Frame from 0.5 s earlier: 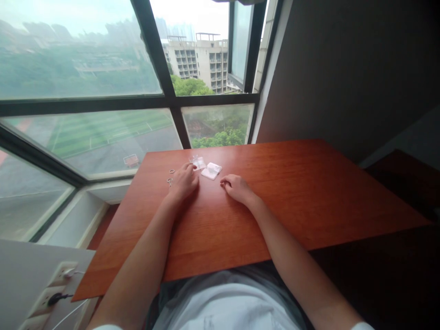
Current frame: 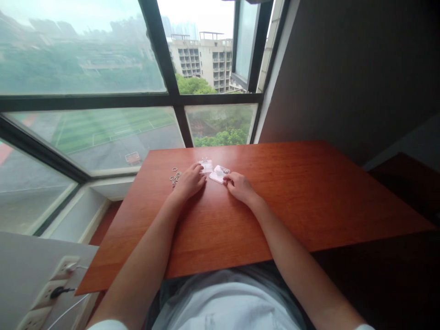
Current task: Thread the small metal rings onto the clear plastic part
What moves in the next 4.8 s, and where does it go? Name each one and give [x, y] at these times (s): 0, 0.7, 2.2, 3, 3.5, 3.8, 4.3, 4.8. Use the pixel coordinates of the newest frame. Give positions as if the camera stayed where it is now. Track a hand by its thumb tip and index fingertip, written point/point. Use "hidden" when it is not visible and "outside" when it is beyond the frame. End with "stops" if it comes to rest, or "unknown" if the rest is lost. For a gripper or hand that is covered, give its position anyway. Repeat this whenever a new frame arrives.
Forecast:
clear plastic box: [206, 167] [222, 177] stops
clear plastic lid with white label: [219, 174] [236, 176] [237, 174] stops
pile of small rings: [175, 177] [175, 177] [197, 184] [228, 198] [218, 200] [219, 199] [226, 196] [223, 193]
left hand: [204, 176]/[205, 171] [219, 183]/[222, 182] [201, 176]/[203, 178] [231, 198]/[233, 198] [223, 187]/[222, 185] [210, 207]/[212, 193] [218, 199]/[216, 190] [221, 202]/[213, 197]
right hand: [227, 182]/[223, 180] [237, 180]/[233, 172] [238, 180]/[234, 170] [238, 180]/[235, 170] [245, 174]/[241, 167] [237, 188]/[237, 188] [232, 194]/[234, 189] [229, 197]/[233, 193]

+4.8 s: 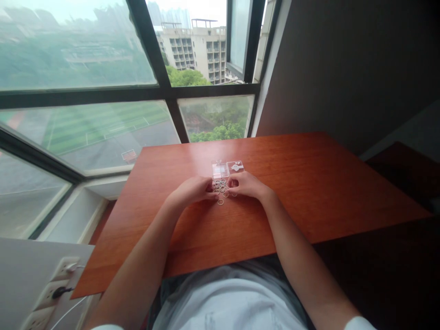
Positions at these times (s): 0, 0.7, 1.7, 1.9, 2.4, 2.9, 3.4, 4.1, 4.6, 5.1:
left hand: [219, 198]/[210, 193] [218, 192]/[208, 190] [211, 180]/[206, 182] [211, 180]/[206, 182] [210, 180]/[206, 182] [210, 174]/[208, 177] [221, 179]/[222, 177] [207, 169]/[207, 169] [209, 167]/[209, 168] [213, 169]/[213, 164]
right hand: [227, 193]/[231, 189] [228, 186]/[231, 183] [232, 181]/[231, 182] [232, 182]/[230, 182] [227, 187]/[227, 186] [227, 179]/[228, 179] [226, 178]/[227, 178] [235, 175]/[234, 176] [233, 182]/[232, 182] [233, 182]/[232, 183]

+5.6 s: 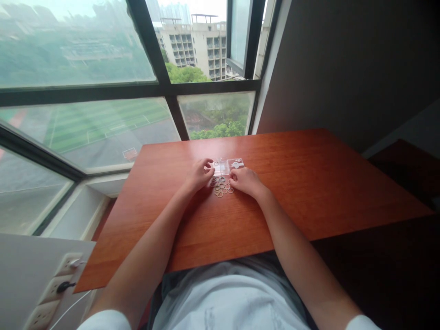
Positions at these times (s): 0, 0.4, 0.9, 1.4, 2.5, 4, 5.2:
left hand: [214, 169]/[214, 164] [211, 173]/[211, 167] [212, 173]/[212, 168] [212, 172]/[211, 165] [220, 174]/[221, 175] [208, 164]/[209, 164] [220, 169]/[219, 170]
right hand: [232, 180]/[231, 180] [231, 180]/[230, 180] [233, 180]/[231, 181] [231, 177]/[230, 177] [228, 174]/[227, 174] [229, 185]/[227, 186] [229, 173]/[228, 172]

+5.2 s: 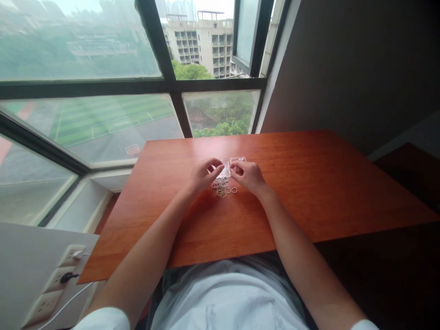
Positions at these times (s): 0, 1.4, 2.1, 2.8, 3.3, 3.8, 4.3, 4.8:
left hand: [223, 167]/[222, 168] [212, 161]/[212, 161] [211, 162]/[211, 162] [212, 163]/[213, 163] [219, 167]/[220, 167] [223, 173]/[225, 173] [221, 171]/[223, 172] [207, 159]/[206, 160]
right hand: [232, 171]/[231, 170] [230, 174]/[227, 173] [227, 183]/[224, 181] [228, 177]/[226, 177] stops

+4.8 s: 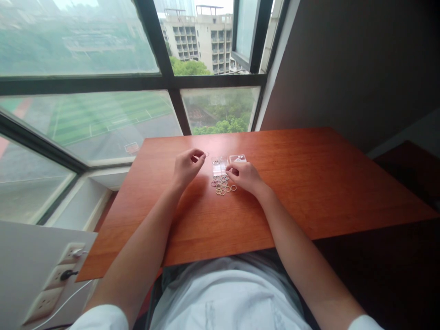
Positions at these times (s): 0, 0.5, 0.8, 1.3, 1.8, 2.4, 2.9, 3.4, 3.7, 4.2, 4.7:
left hand: [206, 157]/[205, 158] [212, 161]/[213, 160] [210, 161]/[211, 160] [211, 162]/[212, 161] [211, 163]/[213, 162] [215, 166]/[217, 165] [224, 170]/[224, 170] [223, 172]/[224, 172] [222, 172]/[224, 173] [217, 165]/[216, 165] [211, 160]/[212, 159]
right hand: [228, 173]/[227, 173] [228, 174]/[226, 174] [228, 178]/[225, 177] [228, 183]/[225, 183] [231, 167]/[230, 167] [230, 169]/[230, 169] stops

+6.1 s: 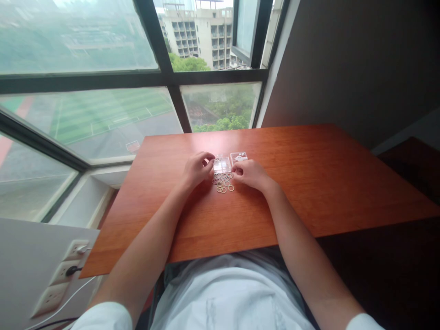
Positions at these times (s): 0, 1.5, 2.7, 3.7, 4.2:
left hand: [213, 162]/[216, 161] [228, 168]/[227, 169] [214, 158]/[214, 158] [213, 161]/[215, 160] [218, 164]/[220, 165]

